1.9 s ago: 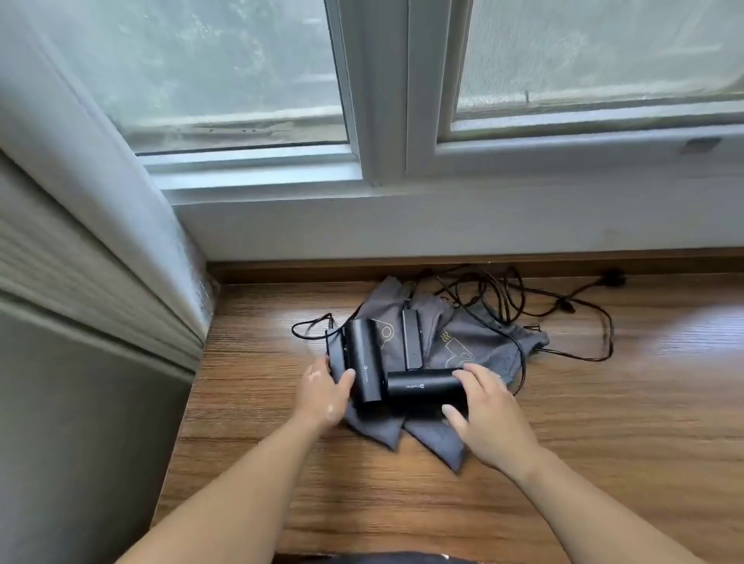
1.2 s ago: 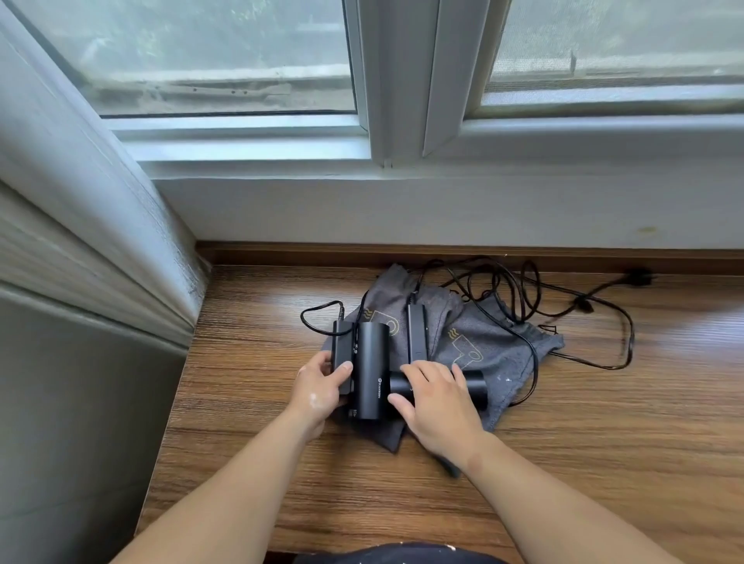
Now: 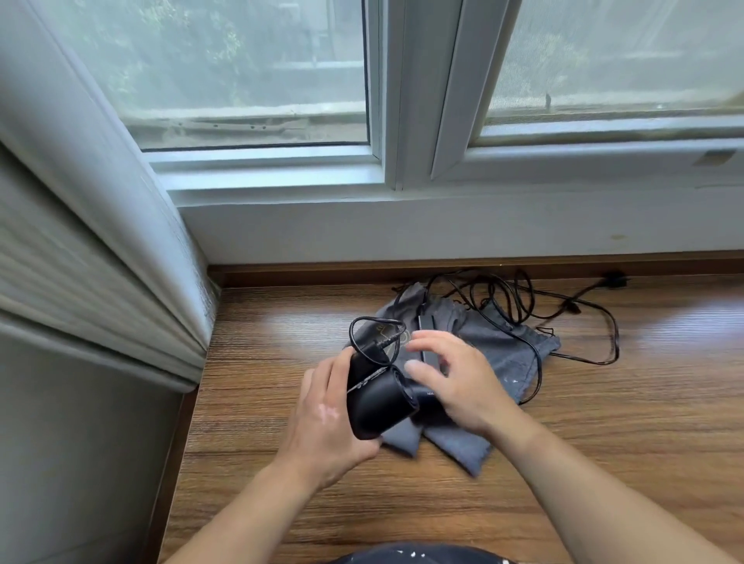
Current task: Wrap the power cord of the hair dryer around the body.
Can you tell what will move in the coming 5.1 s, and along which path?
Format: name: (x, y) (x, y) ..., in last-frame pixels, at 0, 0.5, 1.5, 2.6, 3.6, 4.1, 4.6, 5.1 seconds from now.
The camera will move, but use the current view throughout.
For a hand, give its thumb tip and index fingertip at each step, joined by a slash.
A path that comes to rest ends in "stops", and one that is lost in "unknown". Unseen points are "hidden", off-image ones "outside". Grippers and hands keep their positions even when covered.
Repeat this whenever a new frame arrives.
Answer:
black folded hair dryer with power cord: (378, 395) (358, 398) (349, 379) (357, 383) (383, 405) (393, 395) (380, 384) (383, 407)
left hand: (380, 438)/(356, 352) (363, 439)/(334, 355) (366, 375)/(358, 356) (371, 386)/(337, 358) (382, 406)/(389, 367) (370, 367)/(376, 340) (407, 413)/(352, 323) (403, 431)/(383, 344)
right hand: (409, 363)/(402, 351) (420, 336)/(418, 332) (410, 390)/(395, 392) (416, 371)/(422, 401) (409, 374)/(394, 362) (406, 388)/(411, 363) (390, 390)/(408, 376) (423, 374)/(408, 335)

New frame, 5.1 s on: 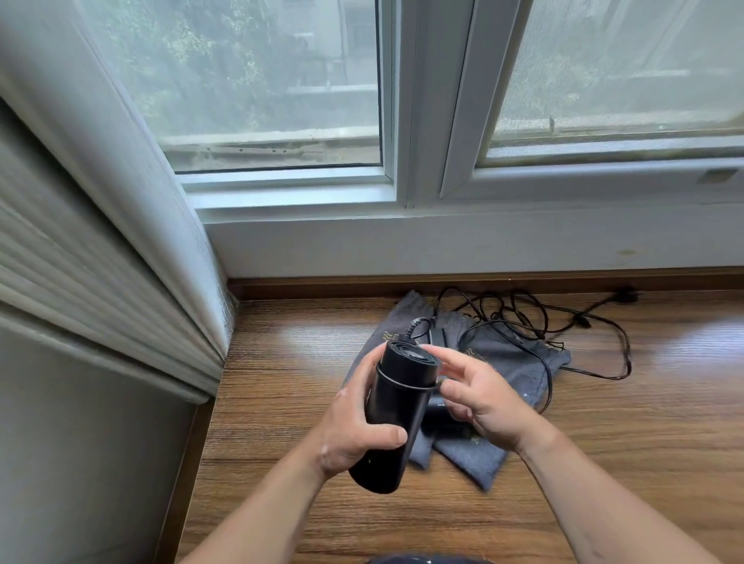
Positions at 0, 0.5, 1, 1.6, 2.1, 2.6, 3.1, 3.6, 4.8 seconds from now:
black folded hair dryer with power cord: (394, 414) (394, 415) (407, 390) (392, 381) (402, 399) (413, 401) (410, 386) (408, 387) (412, 379)
left hand: (413, 437)/(394, 354) (411, 422)/(398, 359) (411, 391)/(374, 335) (426, 415)/(369, 323) (421, 413)/(394, 337) (404, 381)/(412, 351) (451, 419)/(365, 318) (433, 414)/(395, 321) (441, 403)/(378, 316)
right hand: (433, 381)/(419, 346) (423, 392)/(413, 364) (416, 360)/(437, 380) (432, 376)/(431, 379) (423, 374)/(411, 334) (426, 385)/(429, 334) (410, 361)/(432, 359) (420, 370)/(423, 346) (411, 361)/(427, 337)

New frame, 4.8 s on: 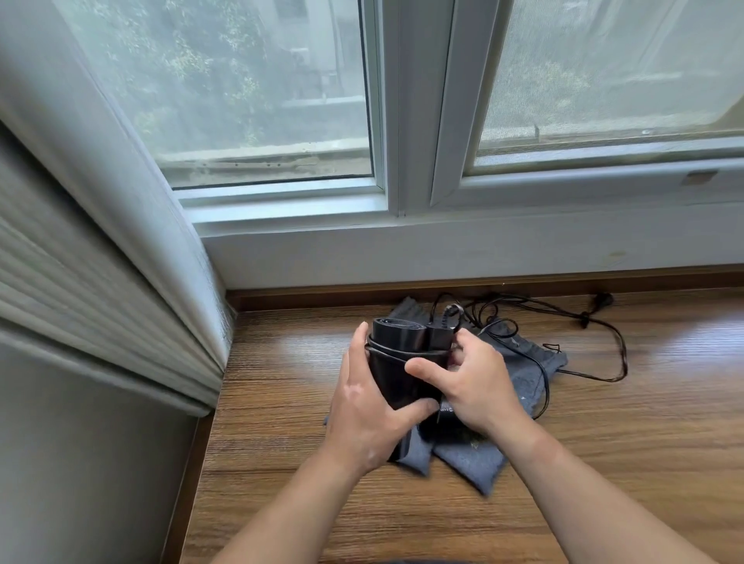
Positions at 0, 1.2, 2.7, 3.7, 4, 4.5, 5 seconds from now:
black folded hair dryer with power cord: (406, 384) (407, 397) (398, 389) (393, 397) (395, 397) (398, 395) (403, 391)
left hand: (434, 407)/(372, 323) (435, 415)/(393, 328) (439, 404)/(363, 316) (433, 408)/(386, 338) (423, 403)/(386, 338) (418, 402)/(388, 340) (444, 415)/(362, 322)
right hand: (404, 366)/(420, 342) (418, 378)/(441, 365) (412, 380)/(436, 351) (415, 369)/(419, 332) (417, 373)/(430, 327) (413, 369)/(418, 352) (413, 380)/(424, 368)

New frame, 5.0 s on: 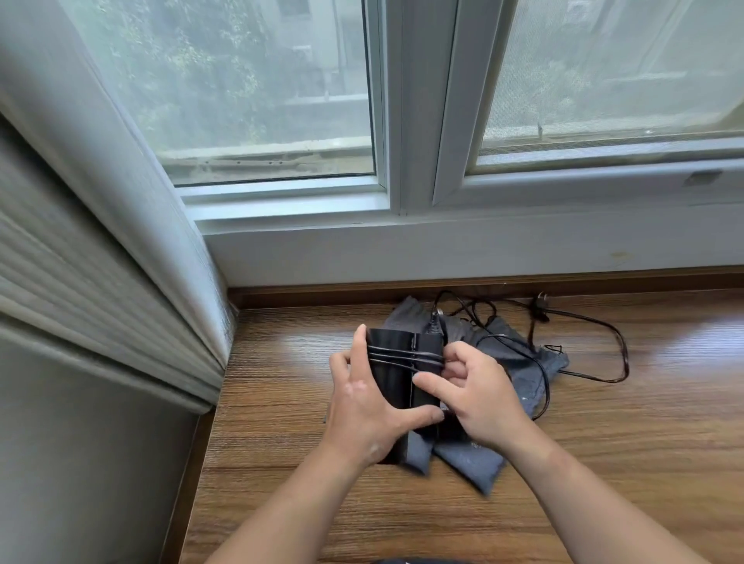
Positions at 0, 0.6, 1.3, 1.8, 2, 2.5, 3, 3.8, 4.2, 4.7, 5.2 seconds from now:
black folded hair dryer with power cord: (403, 390) (394, 380) (412, 397) (418, 376) (415, 382) (406, 380) (399, 384) (406, 380) (400, 380) (391, 382) (402, 387)
left hand: (444, 414)/(363, 321) (430, 405)/(366, 310) (403, 408)/(398, 339) (453, 417)/(388, 306) (439, 412)/(380, 306) (435, 411)/(371, 314) (437, 397)/(386, 324) (435, 385)/(367, 305) (410, 378)/(370, 320) (425, 406)/(371, 318) (412, 405)/(383, 328)
right hand: (414, 379)/(425, 367) (421, 381)/(427, 359) (418, 379)/(416, 347) (418, 357)/(440, 345) (432, 375)/(431, 340) (415, 381)/(424, 342) (400, 379)/(413, 337) (418, 359)/(447, 366) (416, 357)/(420, 348) (420, 377)/(421, 349) (414, 375)/(425, 345)

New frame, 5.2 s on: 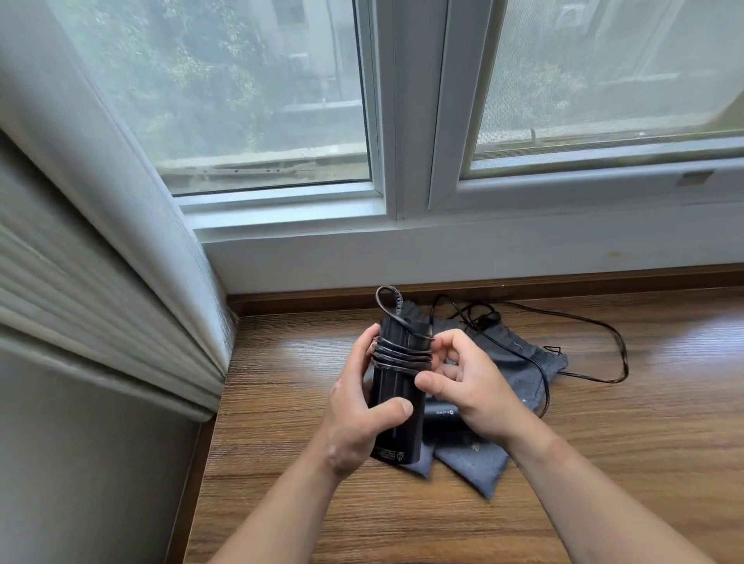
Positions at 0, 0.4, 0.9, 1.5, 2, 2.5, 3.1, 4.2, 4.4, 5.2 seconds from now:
black folded hair dryer with power cord: (400, 391) (413, 391) (412, 384) (406, 391) (398, 394) (392, 388) (401, 381) (405, 398) (413, 404) (419, 385)
left hand: (410, 409)/(381, 333) (405, 406)/(408, 345) (434, 408)/(384, 332) (433, 416)/(383, 319) (420, 415)/(395, 340) (415, 407)/(377, 331) (444, 410)/(363, 316) (423, 424)/(391, 337) (423, 426)/(402, 342) (439, 410)/(389, 316)
right hand: (411, 379)/(422, 349) (411, 374)/(426, 348) (427, 371)/(429, 346) (409, 387)/(411, 348) (409, 384)/(410, 333) (424, 383)/(431, 344) (418, 370)/(428, 376) (421, 403)/(423, 350) (421, 395)/(418, 361) (421, 380)/(441, 347)

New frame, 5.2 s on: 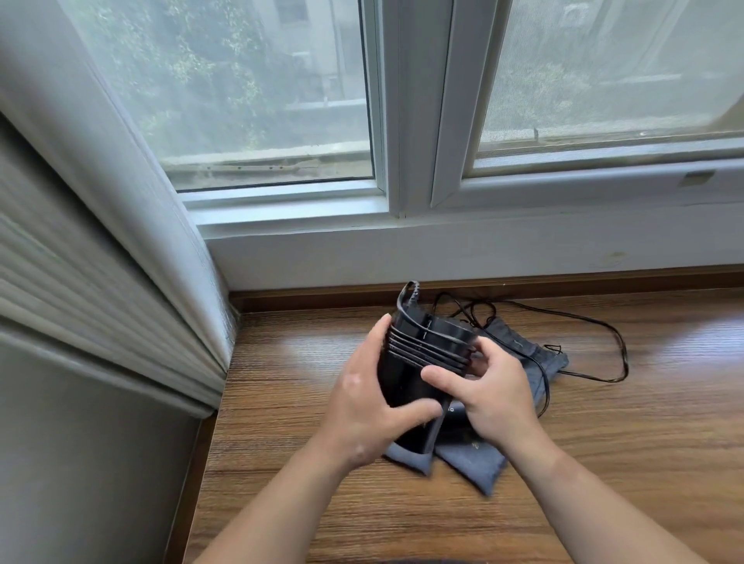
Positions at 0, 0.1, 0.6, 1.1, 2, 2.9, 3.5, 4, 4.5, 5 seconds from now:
black folded hair dryer with power cord: (421, 381) (422, 378) (409, 389) (417, 398) (357, 396) (370, 406) (374, 404) (378, 401) (381, 402) (388, 398)
left hand: (440, 406)/(391, 312) (458, 426)/(384, 310) (429, 425)/(383, 323) (417, 370)/(414, 356) (368, 368)/(342, 362) (384, 387)/(361, 373) (390, 387)/(367, 364) (395, 385)/(373, 363) (395, 392)/(378, 363) (402, 395)/(383, 361)
right hand: (423, 376)/(443, 344) (414, 375)/(439, 350) (429, 398)/(424, 347) (447, 407)/(436, 352) (430, 352)/(450, 329) (393, 395)/(381, 371) (404, 391)/(408, 371) (408, 368)/(416, 355) (402, 339)/(399, 351) (438, 336)/(429, 335)

